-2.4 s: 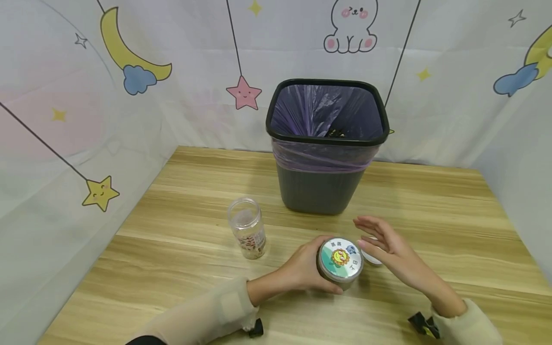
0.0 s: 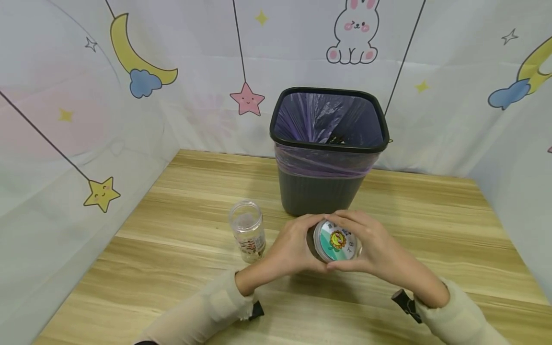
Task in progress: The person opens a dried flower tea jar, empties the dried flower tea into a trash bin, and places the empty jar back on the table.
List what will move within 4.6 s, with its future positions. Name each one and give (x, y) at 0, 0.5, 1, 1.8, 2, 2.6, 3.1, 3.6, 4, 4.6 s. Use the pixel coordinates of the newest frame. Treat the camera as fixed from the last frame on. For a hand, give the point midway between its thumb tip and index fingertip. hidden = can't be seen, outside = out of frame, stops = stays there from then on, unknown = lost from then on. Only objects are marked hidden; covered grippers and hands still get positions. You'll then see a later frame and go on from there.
short clear plastic tea jar: (328, 243) (327, 242) (325, 243) (323, 237) stops
left hand: (326, 241) (326, 240) (323, 244) (323, 237) stops
right hand: (320, 241) (320, 239) (318, 243) (320, 238) (320, 229) (319, 228) (320, 235) (320, 227) (322, 229) (322, 237)

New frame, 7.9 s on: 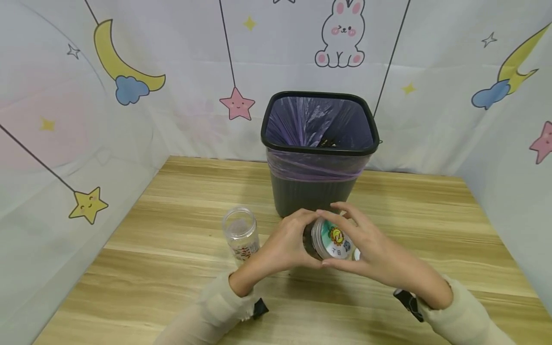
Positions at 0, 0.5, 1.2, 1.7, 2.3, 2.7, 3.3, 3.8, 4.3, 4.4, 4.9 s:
round jar lid with green and white label: (336, 238) (337, 240) (338, 242) (337, 243) (341, 243) (350, 241) (370, 256) (373, 280) (373, 291) (373, 293) (372, 298)
right hand: (317, 236) (319, 237) (318, 237) (318, 246) (323, 249) (331, 245) (349, 252) (352, 278) (352, 289) (353, 291) (350, 297)

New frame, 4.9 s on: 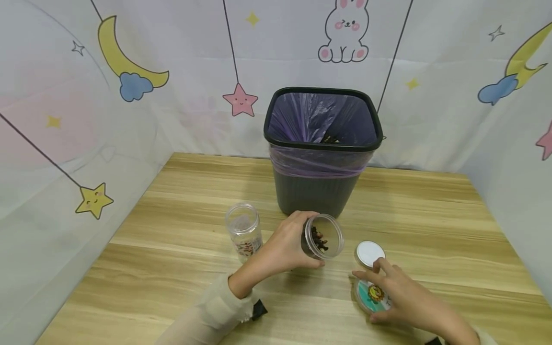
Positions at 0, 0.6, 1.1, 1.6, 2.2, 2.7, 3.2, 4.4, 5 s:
short clear plastic tea jar: (322, 237) (322, 236) (322, 237) (324, 236) (325, 235) (323, 231) (316, 220) (281, 184) (260, 155)
left hand: (317, 238) (318, 238) (318, 238) (319, 237) (321, 236) (321, 232) (314, 222) (282, 187) (262, 159)
right hand: (352, 293) (352, 297) (351, 299) (351, 299) (358, 283) (366, 243) (374, 203) (359, 129) (356, 130)

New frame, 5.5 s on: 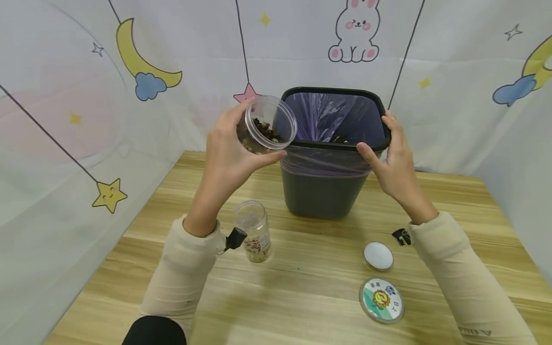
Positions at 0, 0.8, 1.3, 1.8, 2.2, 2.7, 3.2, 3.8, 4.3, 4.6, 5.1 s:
short clear plastic tea jar: (267, 126) (277, 101) (285, 97) (291, 96) (295, 98) (300, 102) (298, 96) (300, 95) (302, 95) (303, 94) (307, 96)
left hand: (268, 129) (273, 102) (279, 98) (287, 96) (293, 98) (294, 100) (291, 94) (292, 84) (295, 84) (298, 83) (300, 82)

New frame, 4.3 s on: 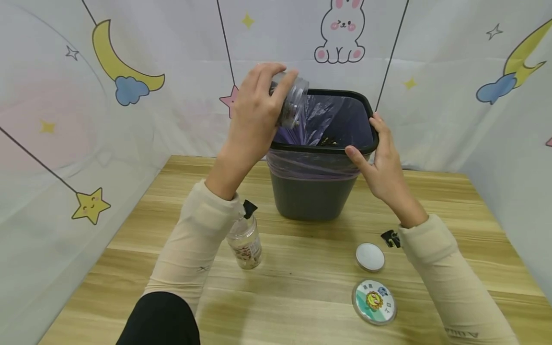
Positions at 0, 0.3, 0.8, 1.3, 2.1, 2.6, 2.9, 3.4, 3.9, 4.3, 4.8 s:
short clear plastic tea jar: (287, 98) (289, 97) (293, 99) (296, 101) (300, 100) (303, 99) stops
left hand: (280, 87) (283, 85) (285, 84) (289, 88) (294, 87) (296, 85) (300, 89) (298, 88) (303, 94) stops

